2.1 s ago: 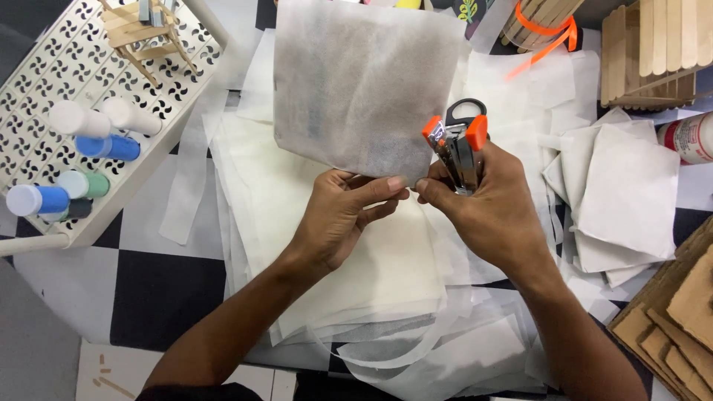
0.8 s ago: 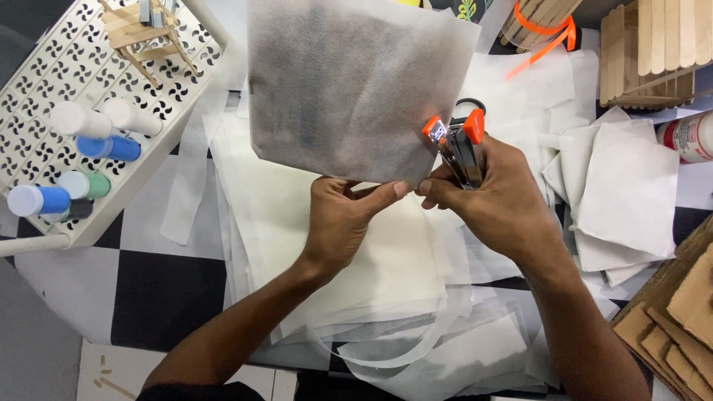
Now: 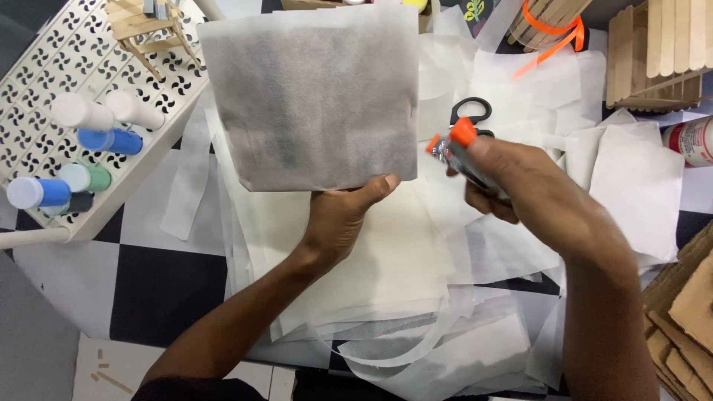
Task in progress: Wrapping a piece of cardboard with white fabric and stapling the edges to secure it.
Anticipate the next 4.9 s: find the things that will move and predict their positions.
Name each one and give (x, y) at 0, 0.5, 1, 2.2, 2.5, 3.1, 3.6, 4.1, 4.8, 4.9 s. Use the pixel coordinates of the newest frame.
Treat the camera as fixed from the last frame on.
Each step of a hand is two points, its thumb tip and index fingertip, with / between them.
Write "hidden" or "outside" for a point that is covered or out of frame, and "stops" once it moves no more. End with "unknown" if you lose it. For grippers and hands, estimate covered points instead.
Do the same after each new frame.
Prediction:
cardboard piece wrapped in white fabric: (315, 100) (319, 106) (328, 110) (333, 117) (332, 116) (337, 117) (342, 120) (344, 116) (334, 115) (331, 112)
orange and metal stapler: (466, 163) (463, 188) (449, 195) (449, 197) (449, 197) (448, 198) (451, 207) (450, 211) (472, 182) (470, 174)
left hand: (393, 177)/(380, 165) (393, 177)/(379, 174) (401, 176)/(387, 187) (403, 179)/(399, 190) (402, 177)/(402, 183) (404, 182)/(407, 189) (412, 174)/(428, 184) (419, 180)/(412, 171) (395, 166)/(393, 161) (396, 167)/(392, 172)
right hand: (472, 139)/(455, 187) (458, 169)/(442, 197) (434, 180)/(424, 191) (423, 164)/(423, 194) (420, 165)/(422, 196) (421, 168)/(419, 194) (417, 176)/(422, 205) (421, 185)/(412, 198) (465, 149)/(453, 190) (463, 136)/(456, 164)

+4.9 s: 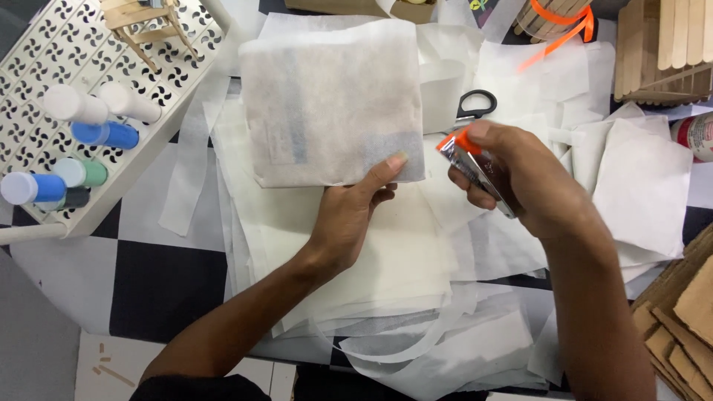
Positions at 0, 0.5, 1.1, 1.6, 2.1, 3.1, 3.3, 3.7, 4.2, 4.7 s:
cardboard piece wrapped in white fabric: (333, 106) (372, 85) (339, 73) (350, 80) (365, 71) (345, 80) (331, 77) (328, 78) (323, 98) (333, 104)
orange and metal stapler: (476, 170) (496, 137) (471, 163) (467, 161) (482, 155) (468, 157) (449, 177) (453, 180) (449, 193) (431, 193)
left hand: (400, 163)/(395, 167) (394, 158)/(390, 174) (374, 144)/(363, 122) (385, 154)/(376, 132) (398, 154)/(404, 156) (396, 164)/(393, 158) (386, 154)/(379, 148) (380, 158)/(379, 175) (379, 163)/(376, 170) (389, 168)/(378, 167)
right hand: (469, 130)/(461, 160) (454, 158)/(487, 124) (427, 153)/(456, 143) (425, 149)/(447, 150) (435, 144)/(477, 129) (413, 156)/(455, 130) (430, 144)/(426, 140) (433, 175)/(466, 208) (423, 168)/(413, 185) (415, 151)/(404, 171)

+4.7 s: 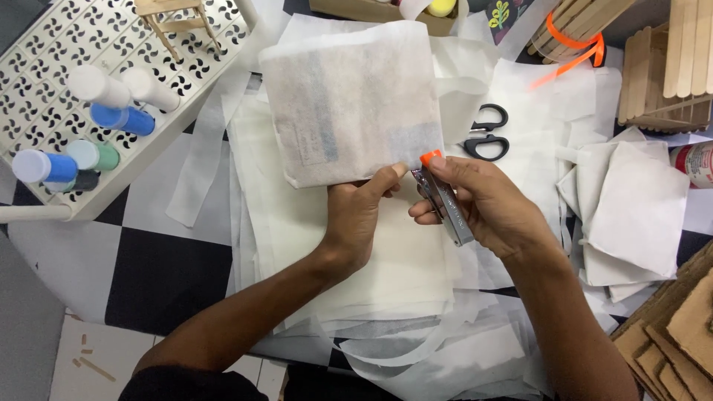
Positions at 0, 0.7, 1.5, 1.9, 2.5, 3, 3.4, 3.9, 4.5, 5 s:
cardboard piece wrapped in white fabric: (354, 106) (360, 110) (351, 102) (351, 103) (355, 103) (365, 112) (368, 115) (369, 117) stops
orange and metal stapler: (444, 199) (442, 199) (459, 241) (474, 217) (473, 209) (445, 204) (455, 209) (464, 202) stops
left hand: (405, 172)/(393, 170) (410, 173)/(389, 160) (402, 167)/(376, 184) (400, 167)/(373, 191) (402, 169)/(375, 191) (409, 177)/(392, 194) (412, 186)/(393, 177) (412, 187)/(396, 182) (410, 184)/(406, 184) (410, 184)/(412, 185)
right hand: (432, 157)/(418, 177) (429, 162)/(420, 175) (445, 238)/(457, 250) (447, 185)/(435, 212) (449, 180)/(433, 196) (436, 165)/(435, 190) (432, 167)/(430, 194) (430, 154)/(428, 194) (431, 154)/(433, 191) (424, 159)/(428, 188)

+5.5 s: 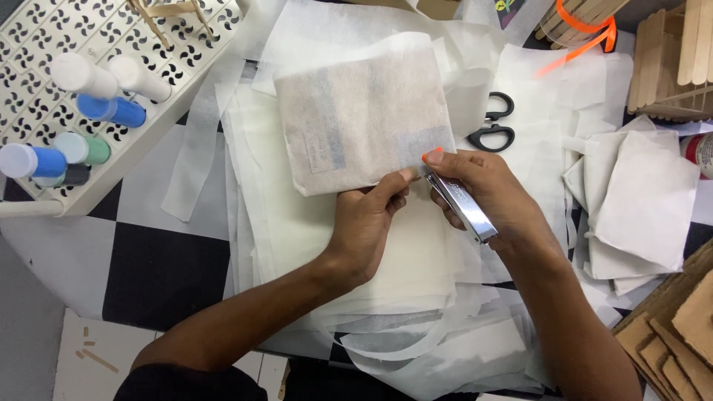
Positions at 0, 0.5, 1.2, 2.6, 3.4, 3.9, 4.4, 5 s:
cardboard piece wrapped in white fabric: (365, 115) (366, 114) (363, 93) (434, 93) (419, 49) (442, 98) (455, 110) (470, 131)
orange and metal stapler: (459, 198) (464, 201) (495, 146) (534, 104) hidden hidden hidden hidden
left hand: (410, 180)/(412, 177) (413, 180)/(412, 176) (413, 177)/(410, 176) (378, 116)/(372, 128) (378, 122)/(356, 108) (391, 134)/(383, 130) (406, 130)/(408, 130) (390, 149)/(392, 152)
right hand: (426, 154)/(425, 179) (428, 158)/(425, 176) (444, 151)/(481, 118) (530, 128)/(516, 99) (466, 150)/(475, 119) (506, 144)/(509, 110) (523, 151)/(525, 116) (533, 143)/(533, 128)

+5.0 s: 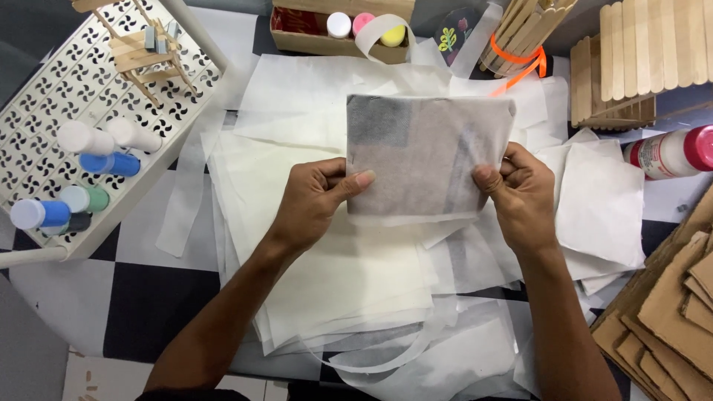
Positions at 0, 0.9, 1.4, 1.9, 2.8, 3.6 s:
cardboard piece wrapped in white fabric: (427, 158) (484, 154) (418, 192) (418, 203) (417, 179) (438, 160)
left hand: (359, 179)/(362, 182) (311, 132)/(327, 169) (343, 161)/(360, 154) (363, 166)/(373, 150) (338, 154)/(344, 141) (401, 259)/(428, 242)
right hand: (481, 165)/(481, 152) (510, 166)/(503, 164) (465, 202)/(459, 200) (486, 177)/(481, 167) (519, 150)/(518, 128) (440, 213)/(462, 232)

